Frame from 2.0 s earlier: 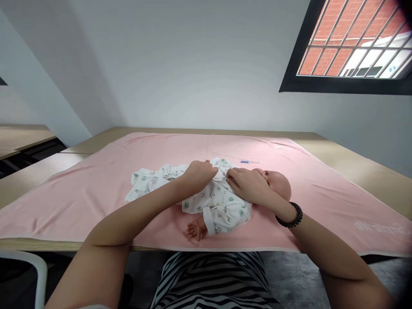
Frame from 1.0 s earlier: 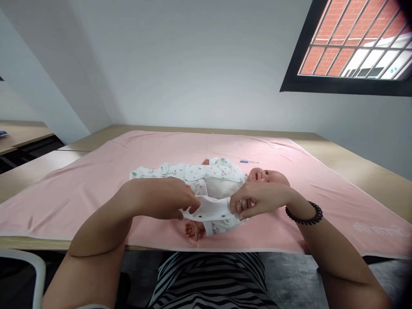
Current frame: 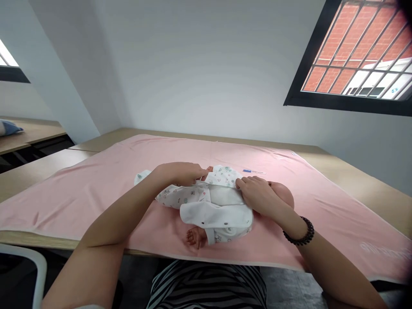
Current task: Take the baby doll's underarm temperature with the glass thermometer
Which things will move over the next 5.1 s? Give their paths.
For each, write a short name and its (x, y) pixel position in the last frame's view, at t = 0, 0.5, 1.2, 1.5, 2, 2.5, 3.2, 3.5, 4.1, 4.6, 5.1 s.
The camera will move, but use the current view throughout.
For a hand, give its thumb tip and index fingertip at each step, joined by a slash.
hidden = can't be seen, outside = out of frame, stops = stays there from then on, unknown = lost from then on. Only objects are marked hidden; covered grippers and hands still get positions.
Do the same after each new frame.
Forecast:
glass thermometer with blue end: (251, 171) (251, 171) (251, 171) (251, 171) (251, 171) (246, 150) (236, 176) stops
left hand: (193, 184)/(197, 185) (199, 163)/(201, 170) (202, 155)/(208, 156) (204, 169)/(199, 176) (222, 173)/(225, 170) (220, 175)/(226, 167) (217, 172)/(222, 166) (216, 172)/(222, 164) (215, 170)/(217, 175) (214, 168)/(206, 171) (205, 164)/(204, 161)
right hand: (247, 188)/(244, 193) (245, 190)/(240, 189) (248, 166)/(242, 168) (247, 172)/(238, 170) (254, 171)/(251, 169) (245, 154)/(246, 149) (245, 177)/(231, 182) (242, 177)/(234, 179) (233, 175)/(236, 173) (234, 171)/(233, 166) (239, 172)/(245, 168)

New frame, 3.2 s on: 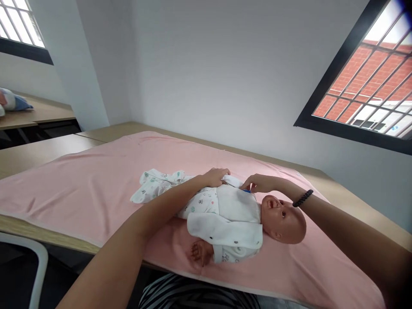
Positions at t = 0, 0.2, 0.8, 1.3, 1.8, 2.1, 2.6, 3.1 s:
left hand: (225, 183)/(230, 177) (223, 182)/(230, 175) (225, 180)/(224, 186) (222, 177)/(213, 179) (217, 173)/(215, 170) (210, 187)/(213, 183) (199, 262)/(206, 242) (211, 194)/(214, 200)
right hand: (255, 192)/(239, 195) (251, 191)/(243, 192) (242, 187)/(244, 186) (243, 184)/(241, 178) (249, 187)/(256, 183) (255, 199)/(255, 200) (258, 246)/(247, 235) (261, 210)/(270, 212)

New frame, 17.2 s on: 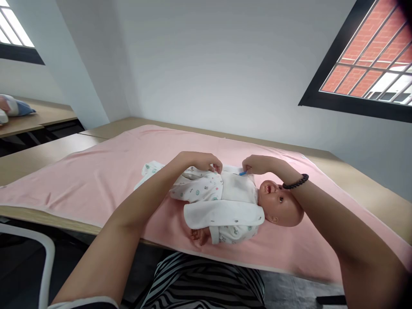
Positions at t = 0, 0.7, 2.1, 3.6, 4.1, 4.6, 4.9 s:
glass thermometer with blue end: (240, 173) (271, 110) (260, 109) hidden (288, 151) (265, 178) (265, 178)
left hand: (211, 172)/(218, 176) (238, 124)/(238, 110) (231, 99)/(226, 113) (175, 74)/(183, 109) (215, 151)/(213, 151) (215, 164)/(211, 164) (214, 164)/(213, 161)
right hand: (251, 171)/(251, 173) (306, 111)/(303, 107) (293, 108)/(284, 121) unknown

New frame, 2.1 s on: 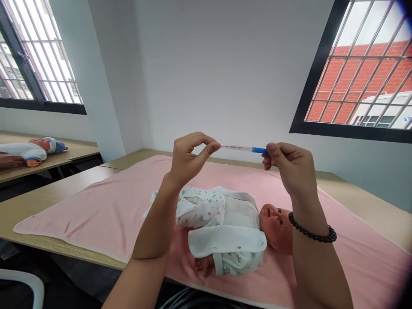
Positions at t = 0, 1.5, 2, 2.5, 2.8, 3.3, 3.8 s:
glass thermometer with blue end: (244, 149) hidden (283, 175) (268, 202) stops
white patterned baby shirt: (230, 235) (230, 235) (230, 235) (230, 235) (230, 235) (229, 228) (224, 224)
left hand: (221, 145)/(219, 153) (187, 137)/(191, 153) (218, 178)/(216, 178) (218, 190)/(214, 190) (218, 190)/(217, 187) (212, 183)/(215, 182) (209, 180)/(213, 182)

